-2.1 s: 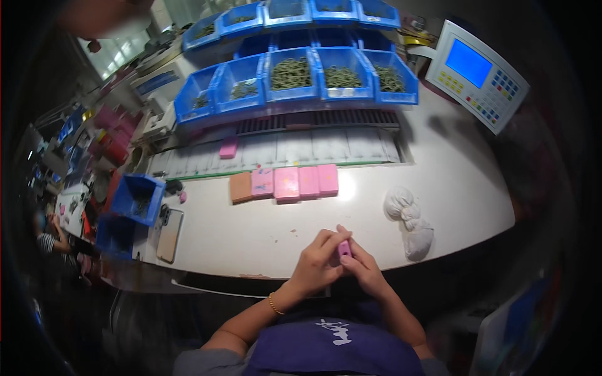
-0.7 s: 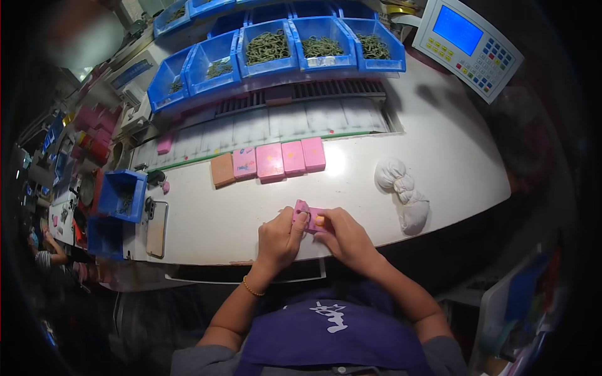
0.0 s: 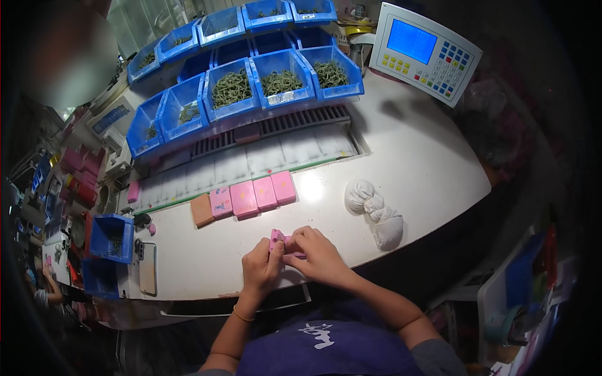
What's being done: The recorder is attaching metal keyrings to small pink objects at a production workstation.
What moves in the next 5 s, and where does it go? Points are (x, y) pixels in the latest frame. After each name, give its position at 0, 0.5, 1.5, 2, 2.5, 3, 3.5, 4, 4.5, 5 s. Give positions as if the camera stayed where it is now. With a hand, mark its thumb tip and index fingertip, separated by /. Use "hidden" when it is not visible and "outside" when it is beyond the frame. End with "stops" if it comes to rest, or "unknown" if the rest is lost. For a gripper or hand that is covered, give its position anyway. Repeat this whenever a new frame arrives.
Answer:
pink rubber mold: (283, 243) (285, 234) (264, 246) (276, 260) (274, 252) (289, 251) (297, 257) (293, 255) (272, 235) (257, 243)
knotted white cloth powder bag: (375, 212) (375, 212) (364, 200) (297, 216) (306, 263) (353, 220) stops
green wax ring with stem: (291, 237) (296, 228) (302, 206) stops
left hand: (281, 244)/(275, 254) (279, 234)/(267, 238) (242, 213)/(274, 215) (262, 223)/(294, 232) (253, 221)/(280, 223) (271, 234)/(297, 248) (286, 245)/(304, 253) (281, 246)/(306, 250) (279, 246)/(278, 234) (268, 259)/(263, 243)
right hand: (286, 258)/(292, 247) (300, 230)/(301, 224) (373, 207)/(366, 184) (315, 239)/(291, 233) (333, 278)/(309, 267) (312, 239)/(300, 229) (313, 252)/(316, 246) (308, 254)/(299, 238) (288, 253)/(286, 233) (274, 254)/(268, 237)

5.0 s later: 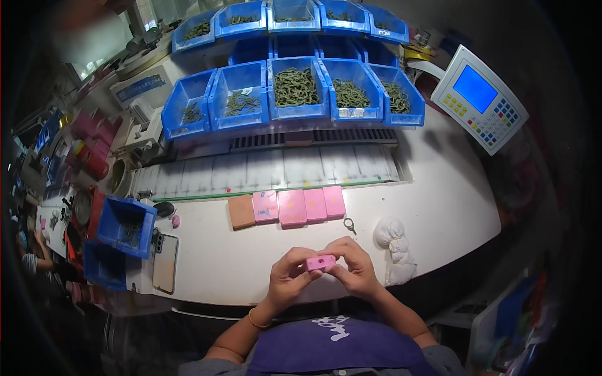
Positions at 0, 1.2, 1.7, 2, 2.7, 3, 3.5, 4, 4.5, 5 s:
pink rubber mold: (321, 262) (302, 267) (271, 263) (268, 210) (209, 123) stops
green wax ring with stem: hidden hidden hidden hidden hidden hidden hidden (350, 157) (354, 151) (358, 145)
left hand: (317, 274)/(314, 258) (298, 275)/(300, 258) (275, 271)/(261, 254) (271, 222)/(256, 210) (304, 101)/(290, 98) (299, 100)/(287, 96) (288, 91)/(280, 92) (342, 155)/(343, 159) (359, 153)/(359, 149) (363, 146)/(370, 148)
right hand: (323, 270)/(321, 252) (312, 270)/(308, 255) (299, 260)/(293, 250) (300, 263)/(296, 256) (297, 272)/(292, 267) (297, 275)/(293, 269) (297, 274)/(293, 268) (360, 165)/(367, 142) (359, 164)/(360, 163) (367, 160)/(364, 164)

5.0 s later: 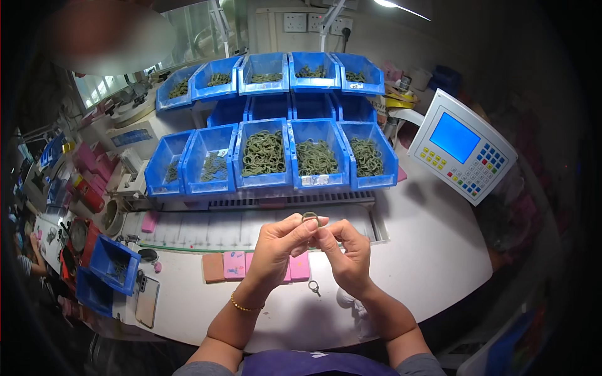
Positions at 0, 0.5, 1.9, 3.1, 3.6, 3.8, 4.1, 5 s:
right hand: (318, 235)/(316, 238) (315, 237)/(313, 241) (310, 235)/(309, 228) (311, 233)/(313, 225) (310, 249)/(313, 250) (314, 249)/(317, 250) (316, 249)/(318, 252) (314, 245)/(316, 246)

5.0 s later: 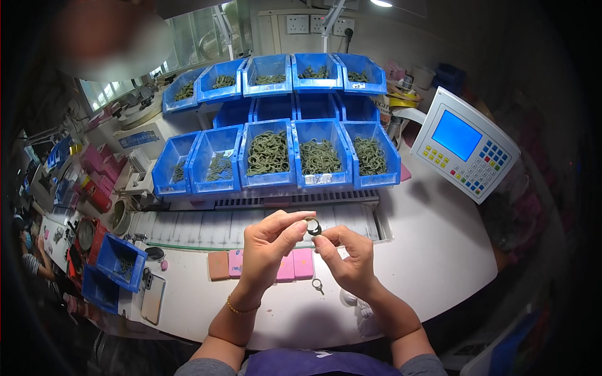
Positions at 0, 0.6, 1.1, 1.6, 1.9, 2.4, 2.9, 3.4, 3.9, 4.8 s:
left hand: (303, 225)/(310, 213) (311, 232)/(317, 218) (313, 235)/(317, 219) stops
right hand: (316, 242)/(319, 242) (317, 237)/(320, 226) stops

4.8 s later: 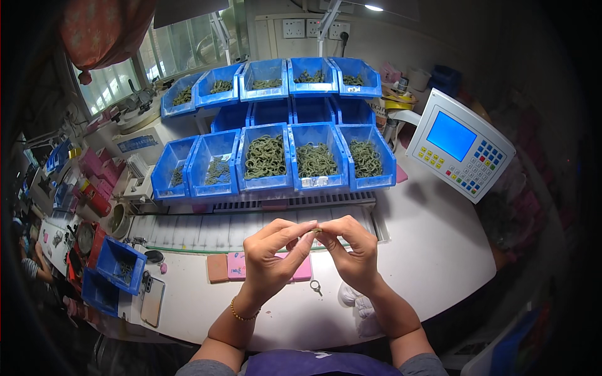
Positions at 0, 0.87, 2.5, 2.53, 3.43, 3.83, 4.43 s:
green wax ring with stem: (315, 286) (315, 286) (315, 286) (315, 286) (316, 280) (290, 302) (300, 316)
left hand: (312, 237)/(315, 220) (307, 237)/(312, 222) (288, 311)/(287, 305) (283, 315)/(282, 310) (196, 202)/(194, 201) (280, 312)/(284, 301) (300, 318)/(302, 323)
right hand: (317, 236)/(317, 226) (318, 235)/(318, 225) (285, 175)/(285, 162) (286, 190)/(286, 176) (329, 284)/(331, 284) (305, 308)/(314, 299) (304, 326)/(308, 325)

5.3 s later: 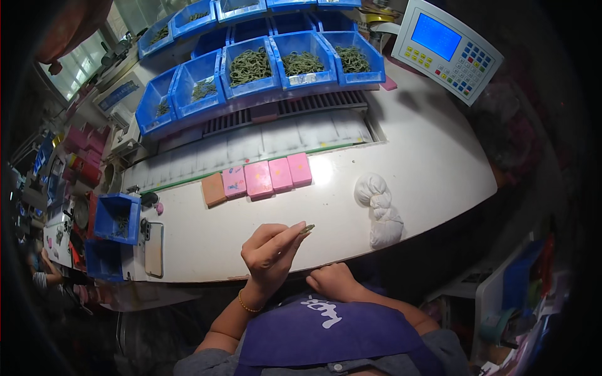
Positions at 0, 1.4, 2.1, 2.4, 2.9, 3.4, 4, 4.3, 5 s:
pink rubber mold: (299, 169) (299, 169) (325, 188) (329, 212) (315, 234) (308, 222) (315, 220) (319, 221) (280, 225)
green wax ring with stem: (309, 228) (261, 146) hidden hidden hidden hidden hidden hidden hidden
green wax ring with stem: hidden hidden hidden hidden hidden (298, 224) (315, 221) (322, 220) (323, 196)
left hand: (301, 233)/(301, 224) (261, 152)/(261, 158) (330, 206)/(327, 169) (331, 241)/(323, 199) (320, 243)/(318, 217) (298, 232)/(286, 211) (320, 229)/(313, 209) (318, 228)/(312, 209) (256, 206)/(284, 206)
right hand: (308, 279)/(317, 280) (339, 212)/(337, 216) (340, 202)/(336, 192) (321, 223)/(327, 201) (315, 236)/(312, 216) (332, 214)/(320, 215) (323, 224)/(321, 209) (331, 216)/(328, 209) (305, 258)/(301, 247)

